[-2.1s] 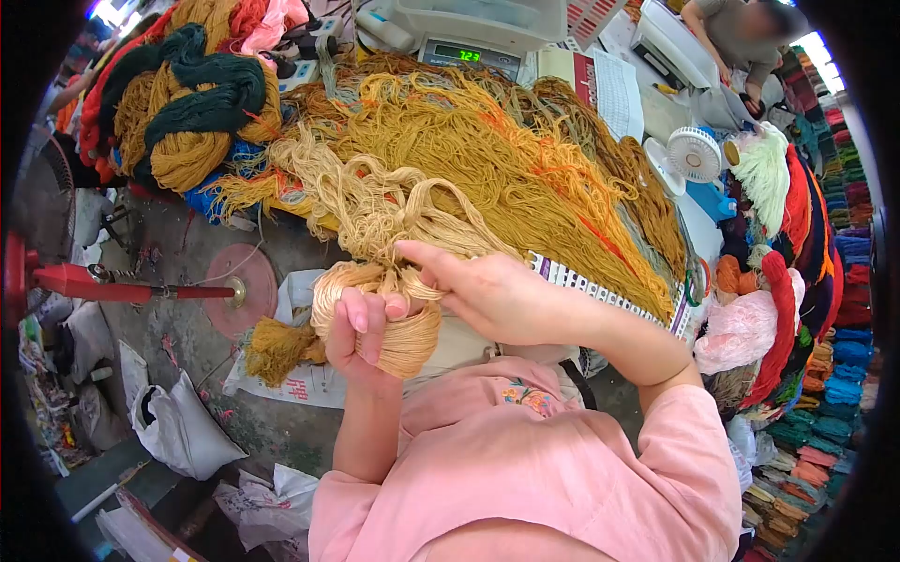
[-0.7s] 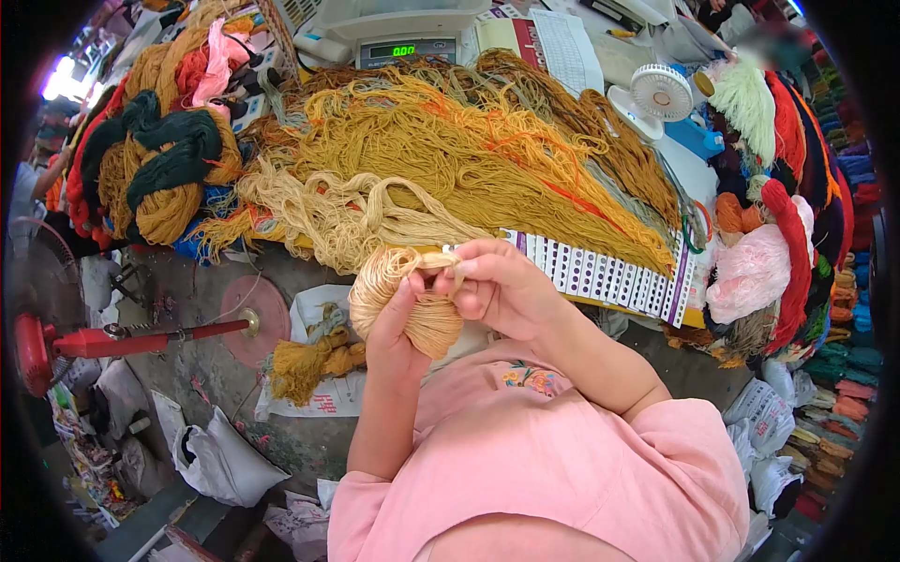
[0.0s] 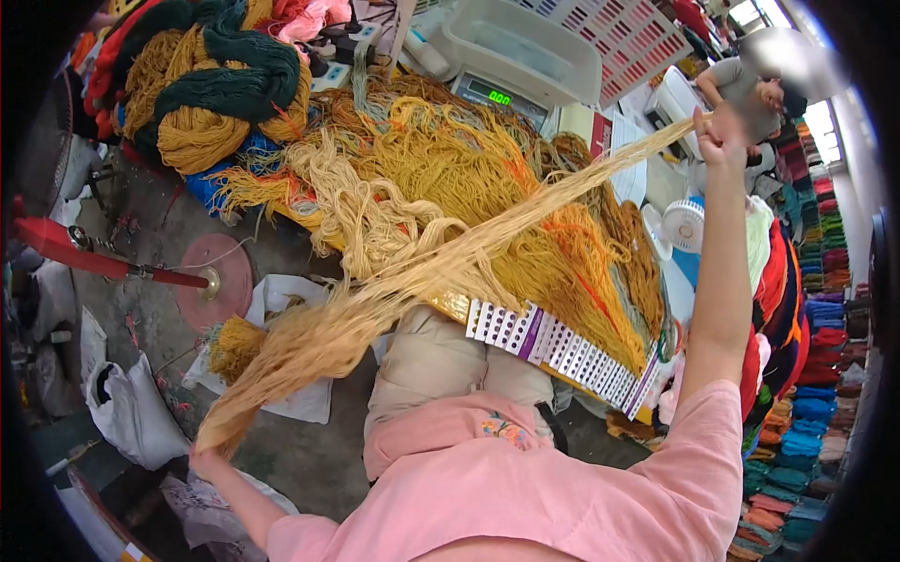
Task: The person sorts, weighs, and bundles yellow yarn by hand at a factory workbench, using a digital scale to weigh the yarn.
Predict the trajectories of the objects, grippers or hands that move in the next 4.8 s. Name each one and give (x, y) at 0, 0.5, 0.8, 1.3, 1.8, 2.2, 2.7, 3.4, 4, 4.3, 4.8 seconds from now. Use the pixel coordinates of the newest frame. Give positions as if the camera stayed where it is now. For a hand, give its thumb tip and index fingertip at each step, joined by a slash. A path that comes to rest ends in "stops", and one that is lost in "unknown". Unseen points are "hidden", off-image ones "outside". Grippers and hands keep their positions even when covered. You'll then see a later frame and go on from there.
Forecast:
large pale golden yarn hank: (260, 386) (253, 443) (323, 382) (382, 303) (449, 321) (457, 331) (444, 329) (344, 335) (377, 342) (424, 359) (484, 364)
small bunch of pale golden yarn: (562, 194) (560, 75) (532, 48) (529, 62) (529, 62) (529, 62) (529, 62) (529, 62) (413, 184) (422, 205) (463, 220)
left hand: (189, 437)/(194, 429) (248, 417)/(252, 409) (280, 379)/(286, 383) (411, 317)/(423, 329) (457, 300)/(485, 289) (457, 305)/(496, 297) (464, 311)/(482, 300) (301, 348)/(311, 353) (362, 316)/(369, 346) (412, 343)/(422, 372) (461, 334)/(510, 342)
right hand: (713, 110)/(714, 119) outside (589, 10)/(585, 10) (500, 248)/(502, 234) (488, 316)/(480, 308) (496, 332)/(485, 331) (506, 325)/(499, 324) (530, 126)/(529, 124) (458, 266)/(440, 238) (490, 353)/(449, 308) (531, 350)/(524, 338)

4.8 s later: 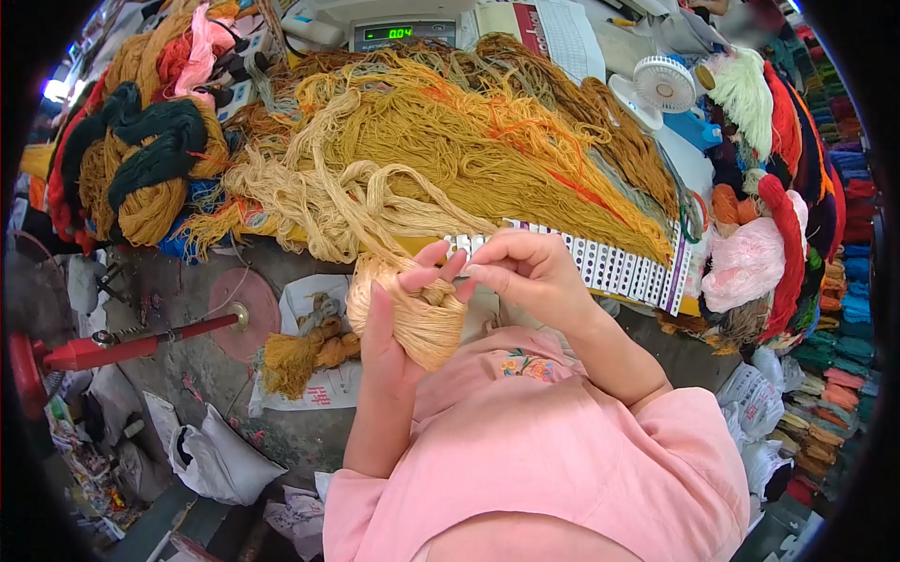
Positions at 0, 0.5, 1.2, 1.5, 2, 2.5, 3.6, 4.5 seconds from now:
large pale golden yarn hank: (408, 312) (413, 305) (388, 307) (378, 307) (366, 306) (301, 360) (348, 433) (325, 358)
small bunch of pale golden yarn: (332, 176) (337, 171) (324, 183) (317, 183) (304, 185) hidden hidden hidden
small bunch of pale golden yarn: hidden hidden hidden (387, 280) (356, 280) (447, 174) outside outside
left hand: (371, 288)/(431, 279) (433, 291)/(438, 255) (402, 288)/(423, 256) (381, 288)/(403, 254) (382, 292)/(393, 279) (243, 399)/(241, 395) (274, 466)/(274, 458) (296, 376)/(300, 371)
right hand: (478, 278)/(465, 267) (465, 286)/(452, 283) (437, 284)/(427, 288) (433, 289)/(421, 288) (422, 280)/(411, 283) (614, 46)/(616, 51) unknown

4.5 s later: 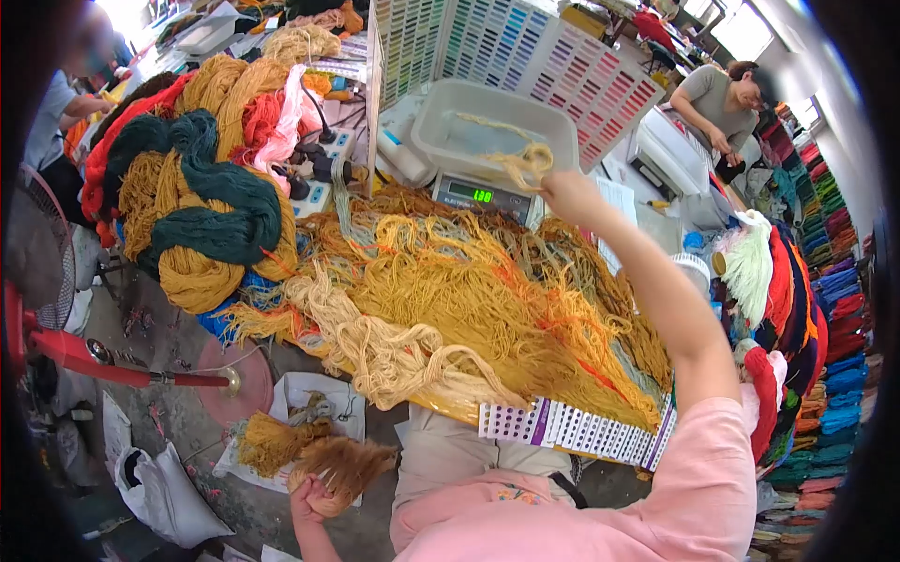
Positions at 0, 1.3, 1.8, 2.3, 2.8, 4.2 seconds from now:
large pale golden yarn hank: (337, 472) (411, 456) (428, 465) (450, 458) (446, 454) (367, 487)
small bunch of pale golden yarn: (515, 155) (532, 211) (532, 211) (532, 211) (532, 211) (438, 415)
left hand: (305, 480)/(310, 476) (424, 448)/(436, 453) (444, 461)/(455, 467) (444, 439)/(484, 429) (439, 434)/(484, 421) (340, 484)/(354, 499)
right hand: (548, 190)/(550, 187) (496, 438)/(487, 419) (506, 443)/(499, 430) (482, 453)/(479, 447) (483, 451)/(476, 450) (450, 453)/(447, 451)

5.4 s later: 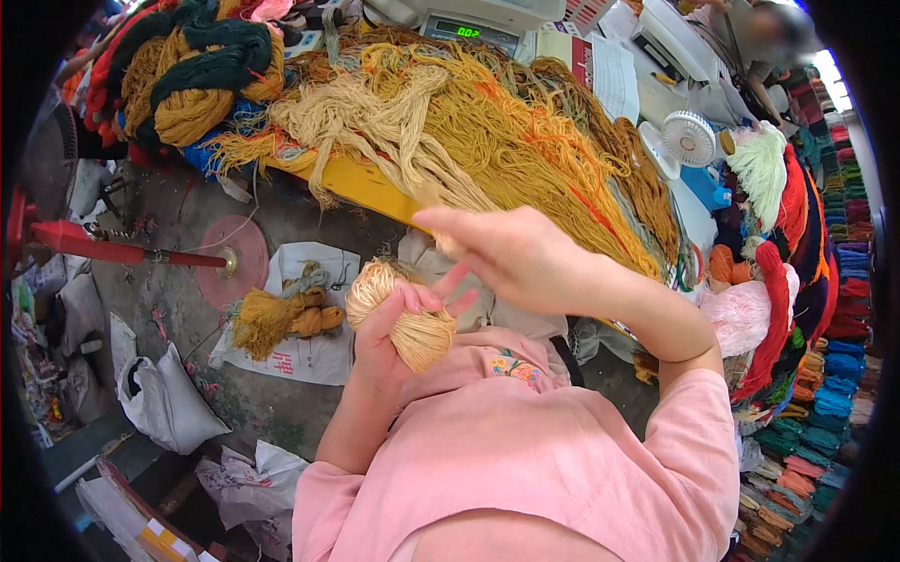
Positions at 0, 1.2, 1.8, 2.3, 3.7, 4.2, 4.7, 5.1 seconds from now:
large pale golden yarn hank: (399, 316) (428, 289) (448, 278) (441, 264) (390, 247) (363, 238) (291, 327) (242, 393)
small bunch of pale golden yarn: (413, 140) (456, 142) (456, 134) (450, 120) (377, 120) (355, 113) hidden hidden
small bunch of pale golden yarn: hidden hidden hidden (483, 236) (426, 222) (400, 209) (510, 119) outside
left hand: (392, 291)/(409, 315) (397, 257)/(407, 287) (404, 237)/(506, 234) (431, 243)/(491, 227) (410, 237)/(428, 213) (344, 217)/(355, 227) (220, 383)/(224, 380) (227, 406)/(231, 398)
right hand: (465, 266)/(430, 227) (512, 267)/(486, 243) (487, 285)/(477, 277) (506, 253)/(492, 252) (432, 250)/(427, 245) (439, 231)/(426, 230) (671, 17)/(664, 17) outside

